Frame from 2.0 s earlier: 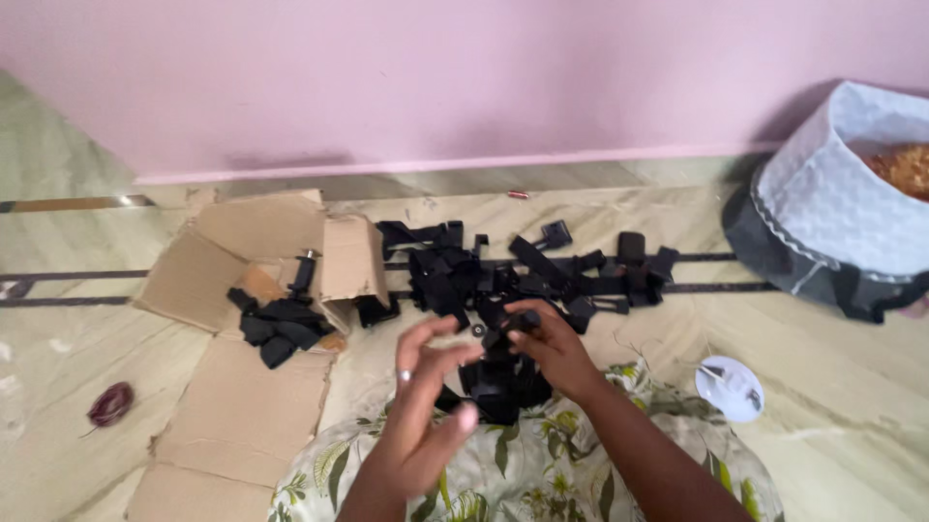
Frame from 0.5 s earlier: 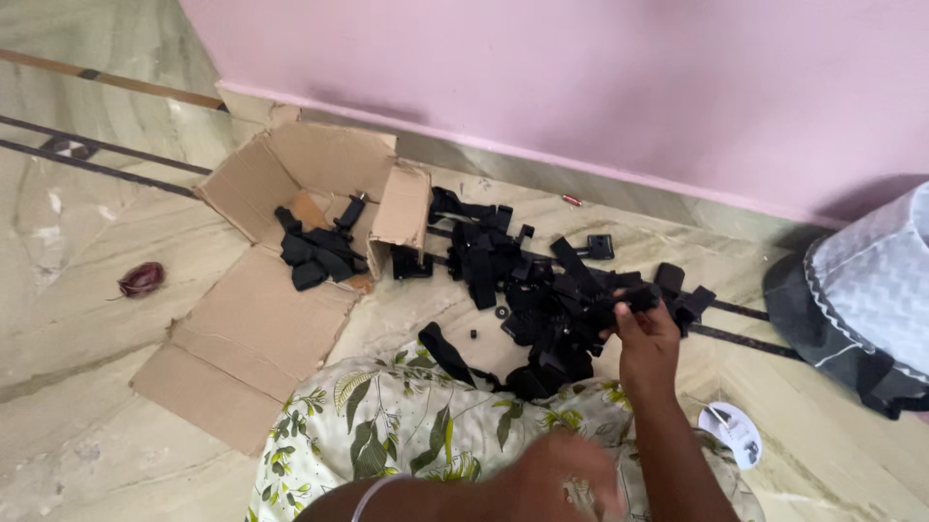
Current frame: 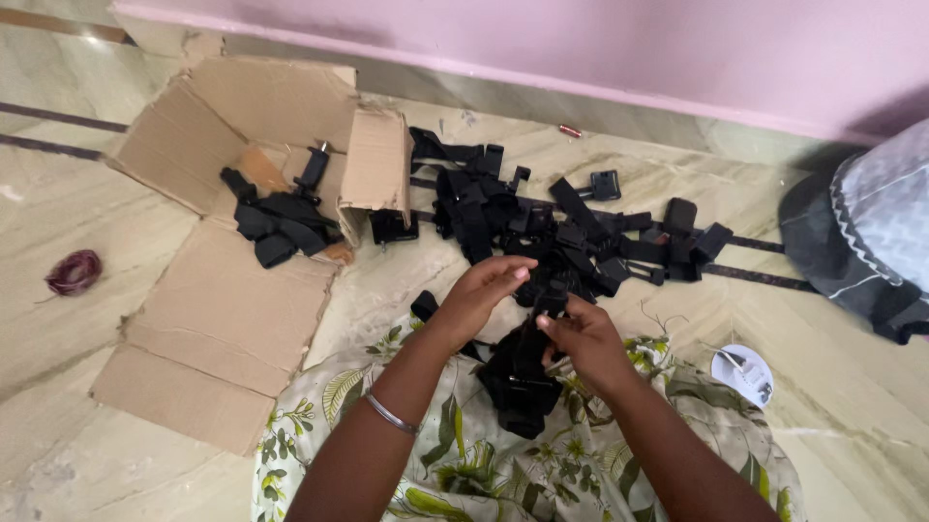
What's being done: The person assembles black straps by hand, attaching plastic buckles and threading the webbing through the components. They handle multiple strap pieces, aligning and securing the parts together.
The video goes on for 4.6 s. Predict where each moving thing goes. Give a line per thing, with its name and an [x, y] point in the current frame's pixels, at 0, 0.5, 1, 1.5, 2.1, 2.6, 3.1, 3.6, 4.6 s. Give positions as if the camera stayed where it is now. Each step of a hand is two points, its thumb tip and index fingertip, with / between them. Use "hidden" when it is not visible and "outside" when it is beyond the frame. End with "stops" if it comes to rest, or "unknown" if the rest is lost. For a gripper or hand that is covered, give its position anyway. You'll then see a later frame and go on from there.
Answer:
left hand: [523, 268]/[535, 261] [529, 287]/[543, 265] [520, 296]/[535, 273] [534, 305]/[548, 282] [529, 313]/[546, 276] [538, 309]/[536, 281] [524, 301]/[532, 280] [528, 301]/[519, 279] [530, 300]/[527, 274]
right hand: [543, 322]/[536, 311] [519, 334]/[515, 329] [522, 331]/[520, 321] [521, 334]/[522, 330] [519, 336]/[524, 335] [522, 333]/[523, 323] [516, 340]/[529, 337] stops

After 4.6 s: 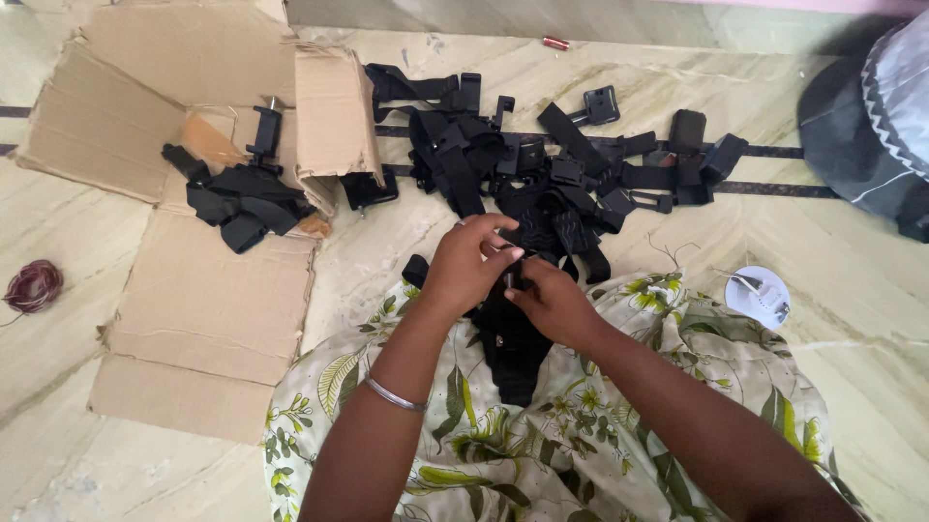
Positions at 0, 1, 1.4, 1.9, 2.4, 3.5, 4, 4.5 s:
left hand: [518, 254]/[512, 225] [520, 265]/[515, 247] [533, 265]/[487, 260] [516, 254]/[516, 224] [535, 238]/[515, 223] [527, 235]/[512, 224] [528, 238]/[517, 218] [527, 235]/[510, 211]

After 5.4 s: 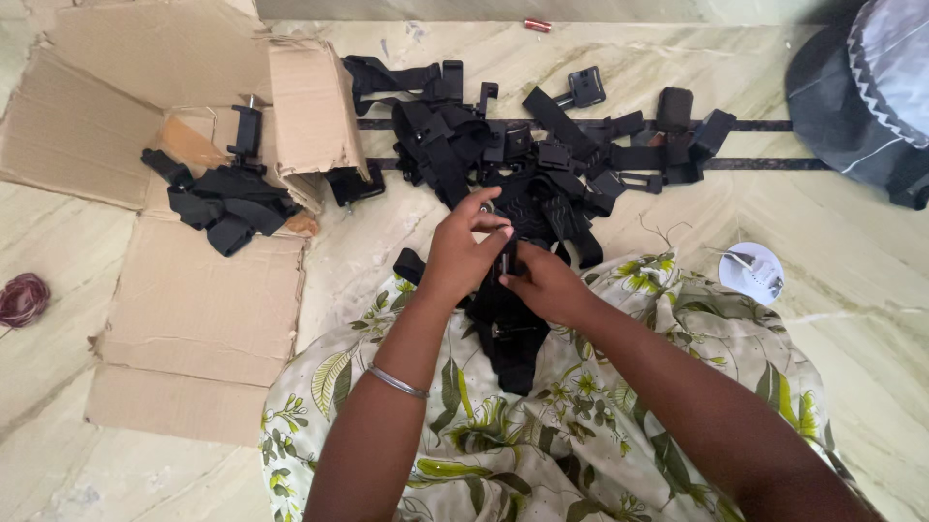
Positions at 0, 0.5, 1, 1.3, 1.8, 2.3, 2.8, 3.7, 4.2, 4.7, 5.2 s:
black strap harness with plastic clamp mount: [505, 319] [507, 314] [515, 292] [524, 274] [532, 267] [530, 256] stops
left hand: [511, 228]/[499, 187] [502, 226]/[476, 211] [528, 252]/[528, 242] [524, 256]/[518, 259] [532, 260]/[531, 251] [528, 258]/[522, 249] stops
right hand: [502, 281]/[506, 264] [507, 273]/[503, 255] [529, 255]/[526, 216] [555, 222]/[563, 214] [556, 222]/[561, 206] [565, 224]/[565, 204] [571, 229]/[563, 202] [577, 211]/[576, 191] [567, 223]/[557, 208] [569, 214]/[568, 203] [570, 213]/[568, 202]

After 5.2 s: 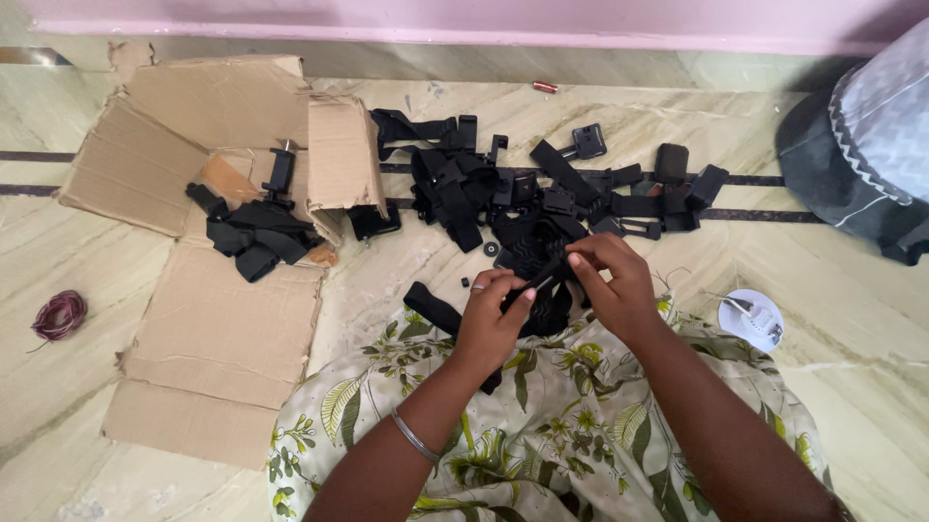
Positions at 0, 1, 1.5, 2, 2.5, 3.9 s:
right hand: [573, 257]/[572, 248] [570, 262]/[566, 249] [567, 259]/[567, 251] [572, 260]/[568, 249] [575, 256]/[572, 237] [545, 296]/[543, 269]

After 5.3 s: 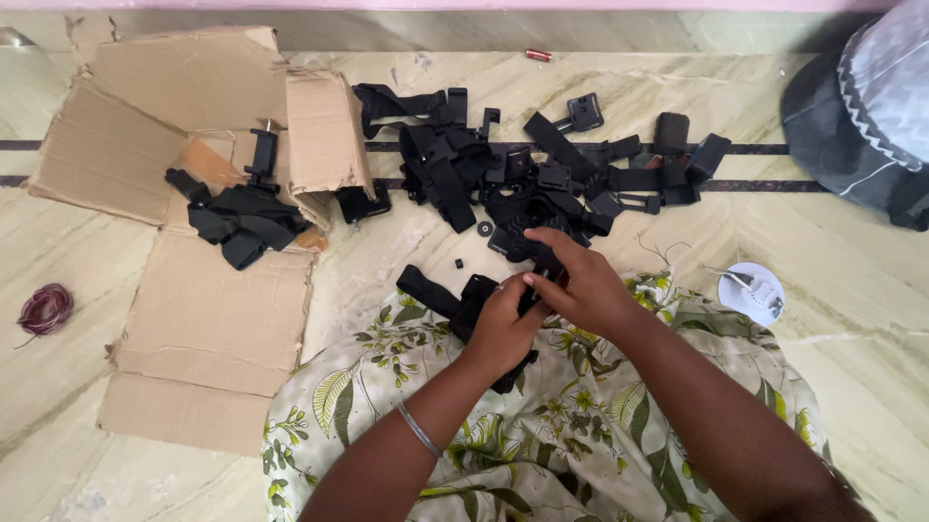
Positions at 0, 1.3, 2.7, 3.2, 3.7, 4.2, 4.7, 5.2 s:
left hand: [548, 299]/[547, 286] [546, 297]/[531, 275] [544, 297]/[536, 274] [545, 298]/[544, 286] [545, 297]/[545, 289] [550, 298]/[545, 281] [547, 300]/[540, 270] [554, 304]/[541, 261]
right hand: [529, 281]/[530, 233] [533, 283]/[540, 245] [537, 283]/[543, 249] [537, 284]/[542, 250] [537, 286]/[541, 253] [539, 287]/[545, 251] [545, 283]/[552, 246] [558, 277]/[566, 237]

